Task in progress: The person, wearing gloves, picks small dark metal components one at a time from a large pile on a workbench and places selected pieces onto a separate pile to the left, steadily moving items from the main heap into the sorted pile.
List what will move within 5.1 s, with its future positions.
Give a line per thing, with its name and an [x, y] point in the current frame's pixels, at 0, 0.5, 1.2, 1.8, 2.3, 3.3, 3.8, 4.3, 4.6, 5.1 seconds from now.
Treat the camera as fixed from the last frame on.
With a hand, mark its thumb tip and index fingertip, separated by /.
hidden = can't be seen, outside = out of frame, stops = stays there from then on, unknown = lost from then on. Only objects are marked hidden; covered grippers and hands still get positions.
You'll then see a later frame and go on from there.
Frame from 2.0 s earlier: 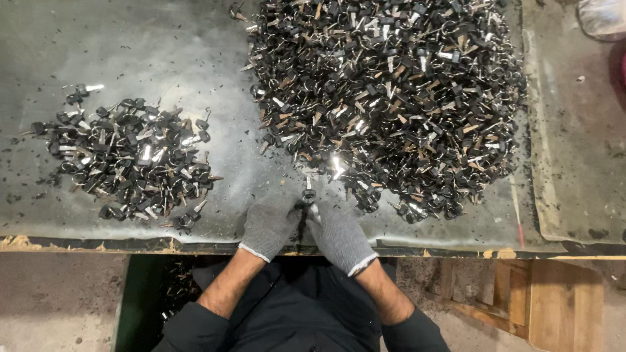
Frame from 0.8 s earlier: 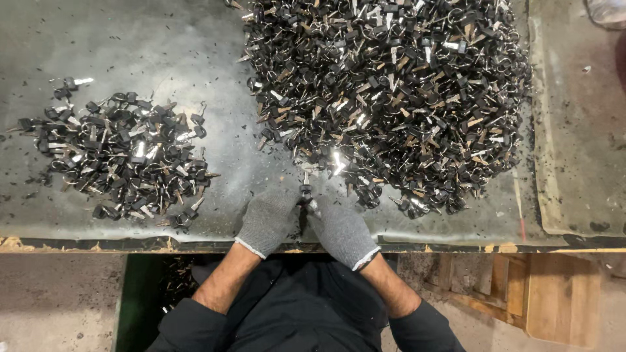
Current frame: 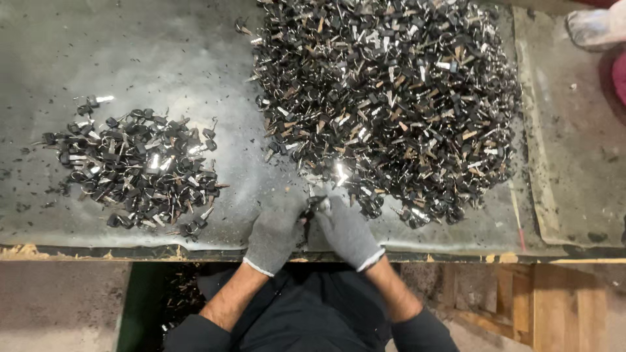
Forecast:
black-headed keys on a ring: [313, 202] [310, 206] [229, 188] stops
black-headed keys on a ring: hidden hidden hidden hidden hidden [284, 198] [300, 209] [317, 219] [309, 243] [324, 246]
small metal trimming knife: [325, 205] [313, 222] [382, 224] [388, 229] [419, 252] [341, 269] [357, 232] [358, 234] [327, 253] [359, 239]
left hand: [299, 220]/[300, 200] [301, 219]/[298, 217] [328, 236]/[303, 196] [240, 283]/[225, 250] [313, 287]/[321, 223] [272, 197]/[268, 182] [282, 173]/[279, 151] [314, 219]/[311, 208] [307, 242]/[305, 236] [317, 249]/[321, 236]
right hand: [313, 214]/[322, 207] [313, 231]/[322, 207] [370, 226]/[375, 226] [377, 231]/[379, 228] [405, 250]/[410, 249] [356, 248]/[364, 233] [349, 238]/[359, 224] [344, 237]/[351, 227] [314, 268]/[316, 246] [331, 250]/[332, 247]

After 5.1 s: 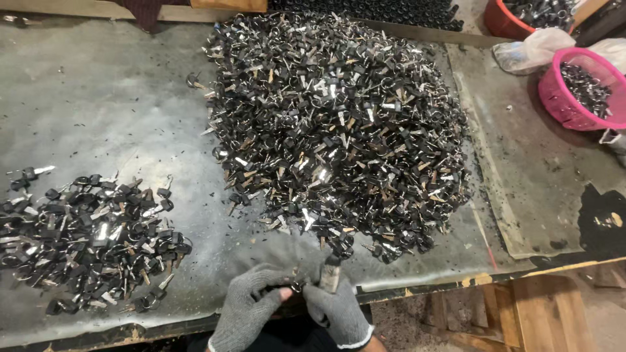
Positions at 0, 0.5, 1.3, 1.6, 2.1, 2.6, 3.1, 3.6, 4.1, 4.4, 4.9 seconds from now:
black-headed keys on a ring: [295, 287] [293, 284] [286, 255] [285, 255] [282, 253] [282, 255] [282, 267] [285, 257] [288, 263] [293, 264] [289, 255]
small metal trimming knife: [331, 274] [312, 273] [292, 272] [289, 273] [295, 272] [289, 272] [295, 276] [304, 277] [294, 278] hidden hidden
left hand: [288, 292]/[291, 276] [287, 291]/[290, 279] [274, 274]/[273, 260] [275, 272]/[278, 250] [269, 278]/[274, 259] [269, 276]/[271, 264] [279, 294]/[258, 304] [275, 267]/[283, 250] [274, 279]/[281, 252] [282, 287]/[281, 275] [279, 270]/[285, 254]
right hand: [303, 290]/[304, 287] [300, 297]/[302, 262] [290, 283]/[293, 267] [296, 276]/[300, 263] [296, 286]/[301, 260] [292, 277]/[299, 243] [291, 288]/[297, 262] [302, 285]/[308, 274] [295, 291]/[303, 270] [304, 292]/[305, 281] [300, 277]/[304, 267]

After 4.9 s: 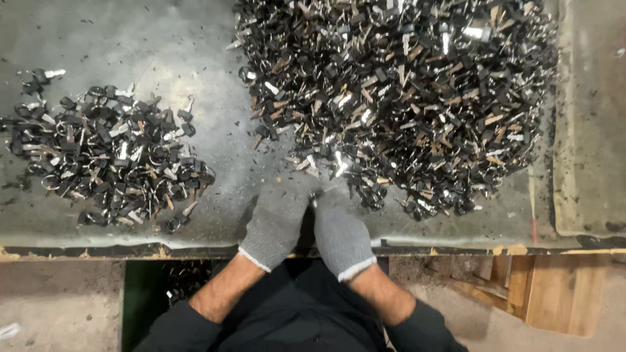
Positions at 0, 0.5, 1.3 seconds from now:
right hand: [323, 216]/[328, 207] [313, 221]/[317, 192] [320, 220]/[324, 210]

